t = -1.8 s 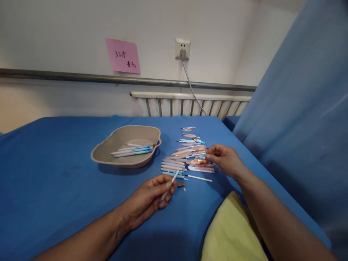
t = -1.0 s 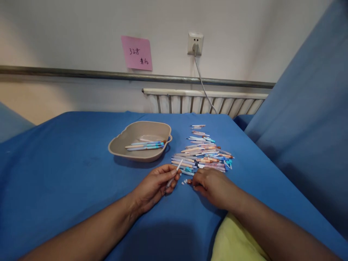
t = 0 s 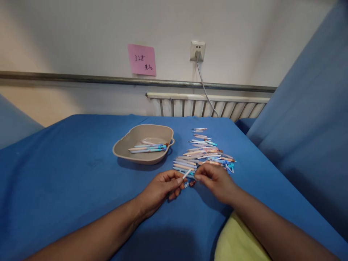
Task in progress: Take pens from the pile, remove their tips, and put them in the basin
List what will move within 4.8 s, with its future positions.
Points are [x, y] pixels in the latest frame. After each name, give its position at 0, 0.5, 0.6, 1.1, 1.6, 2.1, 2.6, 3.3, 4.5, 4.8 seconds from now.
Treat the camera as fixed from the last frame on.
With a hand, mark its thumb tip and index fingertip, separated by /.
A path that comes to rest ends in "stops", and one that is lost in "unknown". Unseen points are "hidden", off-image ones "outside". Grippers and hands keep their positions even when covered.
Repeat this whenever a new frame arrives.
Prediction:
pale gray pen with white refill: [181, 179] [184, 186] [184, 186] [184, 185] [185, 186] stops
left hand: [185, 179]/[185, 184] [189, 186]/[189, 189] [190, 186]/[189, 189] [189, 185]/[188, 189] [189, 186]/[189, 189] stops
right hand: [195, 177]/[195, 181] [196, 176]/[197, 179] [196, 176]/[197, 179] [199, 170]/[203, 171] [197, 174]/[198, 175] [195, 176]/[199, 176] [196, 177]/[200, 176] [197, 175]/[199, 176] [198, 178]/[199, 182] [195, 178]/[198, 180]

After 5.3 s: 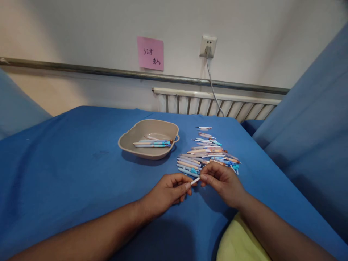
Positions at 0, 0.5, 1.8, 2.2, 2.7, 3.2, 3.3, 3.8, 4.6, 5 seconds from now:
pale gray pen with white refill: [190, 186] [179, 169] [184, 171] [180, 172] [180, 174] [180, 172] [179, 171] [172, 163] [178, 168] [187, 182]
pink upper pen barrel: hidden hidden hidden hidden hidden [220, 149] [223, 147] [221, 150] [226, 147] [236, 144]
left hand: [195, 186]/[195, 190] [184, 168]/[183, 173] [188, 171]/[187, 177] [185, 170]/[185, 170] [186, 170]/[185, 172] [186, 168]/[184, 170] [185, 168]/[183, 169] [177, 161]/[177, 161] [183, 169]/[181, 173] [193, 181]/[191, 185]
right hand: [198, 176]/[202, 179] [204, 182]/[205, 185] [226, 168]/[225, 170] [223, 176]/[221, 175] [224, 176]/[225, 175] [230, 154]/[228, 157] [232, 150]/[229, 153] [227, 150]/[227, 153] [234, 145]/[230, 147] [249, 140]/[245, 145]

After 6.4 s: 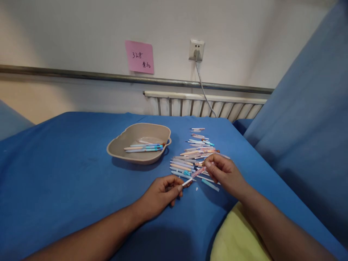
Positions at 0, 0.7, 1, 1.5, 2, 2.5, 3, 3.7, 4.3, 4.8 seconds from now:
pale gray pen with white refill: [180, 187] [183, 189] [183, 187] [176, 179] stops
pink upper pen barrel: [199, 172] [197, 179] [197, 179] [190, 182] [190, 183] [190, 182] [191, 183] [191, 183] stops
left hand: [186, 188]/[187, 189] [187, 199]/[189, 180] [186, 195]/[184, 184] [177, 177]/[175, 179] [179, 184]/[178, 177] [177, 178]/[175, 169] [179, 184]/[175, 180] [176, 173]/[173, 182] [175, 172]/[171, 185] [175, 171]/[170, 185]
right hand: [204, 164]/[206, 170] [193, 180]/[195, 182] [195, 179]/[196, 180] [192, 184]/[193, 191] [191, 183]/[192, 194] [190, 183]/[192, 192] [192, 185]/[196, 193] [193, 185]/[194, 191] [193, 185]/[193, 190] [194, 184]/[192, 188]

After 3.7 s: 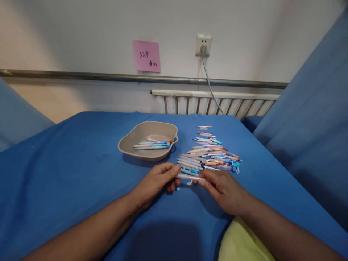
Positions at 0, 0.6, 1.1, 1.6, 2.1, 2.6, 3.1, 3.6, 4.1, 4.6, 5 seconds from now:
pale gray pen with white refill: [184, 176] [184, 176] [184, 175] [184, 173] [184, 175] [190, 184] [185, 181] [186, 182] [187, 182] stops
left hand: [183, 169]/[180, 178] [182, 168]/[178, 181] [182, 167]/[178, 181] [182, 167]/[181, 177] [185, 174]/[180, 178] [192, 188]/[193, 187] [190, 187]/[186, 185] [191, 187]/[187, 186] [192, 187]/[188, 186] [192, 187]/[191, 188] [193, 186]/[192, 187]
right hand: [200, 182]/[201, 187] [201, 182]/[200, 186] [201, 180]/[199, 185] [201, 180]/[199, 184] [200, 181]/[200, 186] [198, 178]/[201, 178] [206, 170]/[206, 171] [207, 164]/[209, 169] [207, 163]/[208, 168] [209, 162]/[206, 168] [206, 167]/[209, 170]

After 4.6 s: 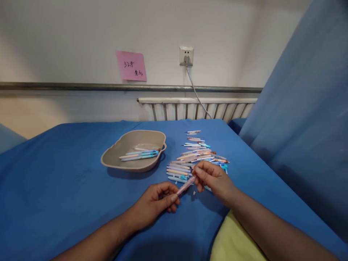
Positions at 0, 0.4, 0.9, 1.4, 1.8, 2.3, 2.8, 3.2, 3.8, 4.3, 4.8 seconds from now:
pale gray pen with white refill: [177, 194] [177, 195] [173, 192] [174, 193] [176, 197] [175, 199] [176, 197] [176, 197] [176, 198] stops
pink upper pen barrel: [188, 184] [188, 185] [181, 184] [183, 185] [185, 189] [184, 191] [185, 190] [185, 191] stops
left hand: [181, 197]/[181, 198] [182, 196]/[182, 197] [179, 189]/[177, 195] [181, 191]/[179, 196] [184, 196]/[181, 200] [184, 198]/[183, 201] [183, 197]/[182, 198] [182, 198]/[182, 197] [183, 198]/[183, 199] [185, 198]/[183, 200] [185, 200]/[183, 202]
right hand: [196, 169]/[194, 176] [193, 175]/[197, 178] [199, 194]/[197, 195] [194, 182]/[195, 183] [190, 179]/[194, 181] [190, 182]/[194, 184] [193, 177]/[193, 176] [191, 179]/[194, 179] [192, 185]/[195, 184] stops

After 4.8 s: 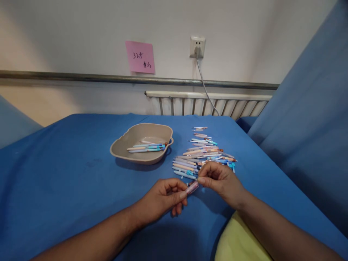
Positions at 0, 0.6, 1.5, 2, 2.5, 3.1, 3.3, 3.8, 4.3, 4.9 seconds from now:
pale gray pen with white refill: [183, 194] [177, 197] [175, 196] [178, 193] [172, 183] [146, 146] [147, 145] stops
pink upper pen barrel: [192, 188] [189, 184] [188, 180] [188, 177] [184, 172] [156, 144] [156, 143] stops
left hand: [191, 194]/[189, 196] [186, 185]/[188, 192] [185, 181]/[187, 189] [186, 187]/[189, 185] [179, 179]/[182, 175] [151, 148]/[151, 149] [152, 145]/[152, 146] [186, 175]/[190, 175] [181, 168]/[183, 170] [182, 177]/[186, 176]
right hand: [197, 179]/[203, 180] [197, 174]/[202, 176] [196, 176]/[196, 176] [195, 180]/[197, 180] [198, 193]/[194, 194] [196, 197]/[191, 193] [196, 194]/[194, 193] [215, 167]/[216, 170] [220, 176]/[219, 177] [203, 180]/[201, 181]

